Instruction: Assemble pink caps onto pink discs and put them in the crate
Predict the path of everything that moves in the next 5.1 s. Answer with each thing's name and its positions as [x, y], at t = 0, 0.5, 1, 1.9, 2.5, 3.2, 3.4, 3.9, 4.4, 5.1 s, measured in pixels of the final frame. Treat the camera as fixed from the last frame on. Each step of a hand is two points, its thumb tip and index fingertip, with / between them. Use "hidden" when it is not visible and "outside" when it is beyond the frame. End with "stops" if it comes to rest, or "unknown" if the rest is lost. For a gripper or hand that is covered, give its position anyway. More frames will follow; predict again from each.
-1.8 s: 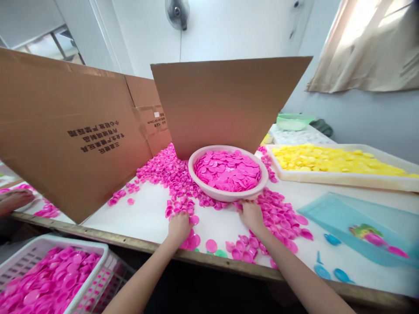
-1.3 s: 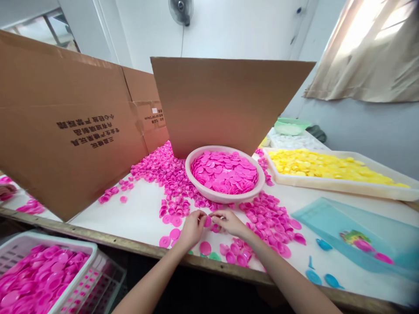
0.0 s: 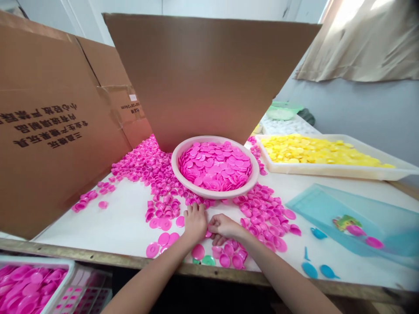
pink disc: hidden hidden [181, 223] [186, 223] [204, 228] [207, 229] [206, 231] [200, 235] hidden hidden
pink cap: hidden hidden hidden hidden [208, 210] [208, 210] [208, 210] [208, 210] [206, 209] [206, 219]
right hand: [208, 229]/[210, 228] [206, 230]/[210, 232] [212, 207]/[202, 200] [203, 216]/[201, 219] [204, 224]/[202, 224] [205, 226]/[207, 226] [205, 226]/[207, 226] [199, 223]/[201, 227] [209, 208]/[208, 212] [207, 222]/[204, 217]

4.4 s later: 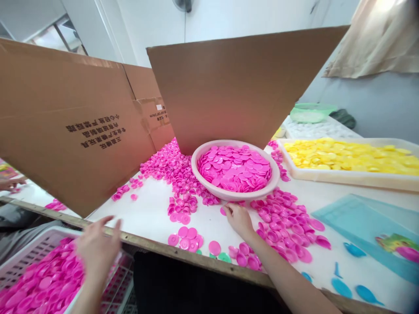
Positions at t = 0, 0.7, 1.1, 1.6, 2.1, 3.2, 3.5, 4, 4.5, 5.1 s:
pink cap: [223, 210] [223, 220] [215, 225] hidden hidden hidden hidden hidden hidden hidden
pink disc: hidden hidden hidden hidden hidden hidden hidden [212, 218] [222, 225] [222, 229]
left hand: [136, 219]/[131, 216] [201, 213]/[200, 208] [217, 228]/[216, 214] [217, 226]/[214, 214] [214, 211]/[212, 210] [169, 221]/[166, 220] [189, 217]/[186, 214] [223, 221]/[220, 220] [219, 219]/[218, 218] [219, 210]/[216, 215]
right hand: [226, 208]/[225, 212] [224, 221]/[221, 216] [220, 215]/[218, 213] [214, 220]/[215, 220] [214, 226]/[216, 225] [235, 210]/[228, 208] [223, 224]/[220, 218] [221, 213]/[217, 215] [219, 219]/[220, 219] [220, 221]/[224, 221]

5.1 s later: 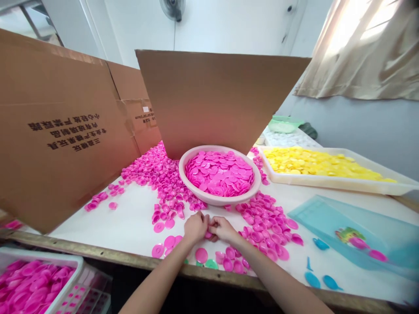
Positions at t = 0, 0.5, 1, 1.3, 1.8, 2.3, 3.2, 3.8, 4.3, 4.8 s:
pink disc: hidden hidden hidden hidden hidden [177, 225] [214, 233] [214, 237] hidden hidden
left hand: [206, 215]/[202, 221] [209, 216]/[206, 217] [183, 220]/[177, 230] [38, 245]/[23, 250] [173, 223]/[171, 219] [179, 228]/[172, 222] [219, 239]/[212, 231] [210, 216]/[208, 217] [207, 217]/[207, 216] [133, 227]/[131, 218]
right hand: [206, 227]/[210, 227] [209, 234]/[213, 232] [210, 224]/[210, 230] [234, 211]/[228, 206] [217, 232]/[213, 226] [219, 212]/[220, 215] [213, 230]/[215, 230] [208, 233]/[213, 233] [207, 230]/[208, 233] [245, 217]/[238, 213]

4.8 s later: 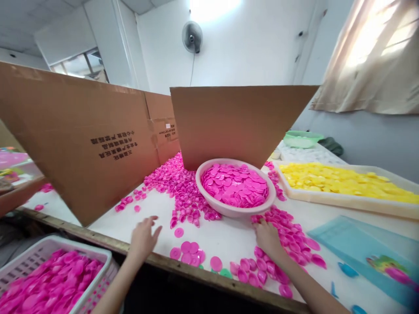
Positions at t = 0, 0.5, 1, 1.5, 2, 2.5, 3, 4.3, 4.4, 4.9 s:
pink disc: [179, 232] hidden hidden hidden [214, 225] [223, 238] [225, 243] hidden hidden hidden
pink cap: hidden hidden hidden hidden hidden hidden hidden hidden [247, 234] [216, 238]
left hand: [157, 227]/[155, 219] [197, 225]/[198, 223] [181, 222]/[180, 220] [183, 228]/[184, 226] [222, 224]/[220, 218] [222, 229]/[219, 233] [221, 222]/[219, 222] [189, 238]/[186, 235] [188, 246]/[184, 240] [200, 230]/[198, 231]
right hand: [259, 230]/[252, 226] [250, 232]/[244, 227] [222, 234]/[219, 234] [226, 228]/[223, 229] [224, 225]/[223, 223] [223, 235]/[224, 233] [223, 239]/[225, 239] [258, 230]/[250, 228] [246, 233]/[239, 230] [220, 228]/[217, 227]

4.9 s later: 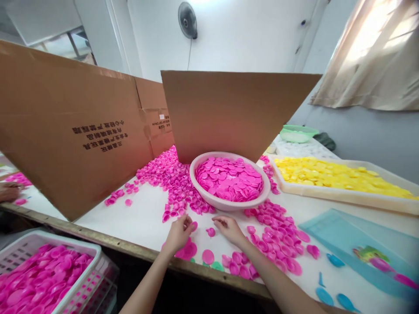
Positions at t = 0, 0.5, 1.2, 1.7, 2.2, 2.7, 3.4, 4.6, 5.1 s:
pink disc: [193, 226] [213, 230] [214, 234] [211, 238] hidden hidden hidden hidden hidden
pink cap: hidden hidden hidden hidden [249, 230] [217, 229] hidden hidden hidden
pink disc: hidden hidden hidden hidden hidden hidden [218, 226] hidden outside
left hand: [194, 224]/[193, 225] [212, 225]/[210, 226] [212, 215]/[209, 215] [213, 218]/[212, 222] unknown
right hand: [215, 222]/[212, 221] [212, 226]/[212, 226] [212, 228]/[215, 230] [211, 229]/[212, 234] [246, 229]/[243, 225] [215, 227]/[212, 226] [216, 224]/[216, 221] [213, 227]/[215, 231] unknown

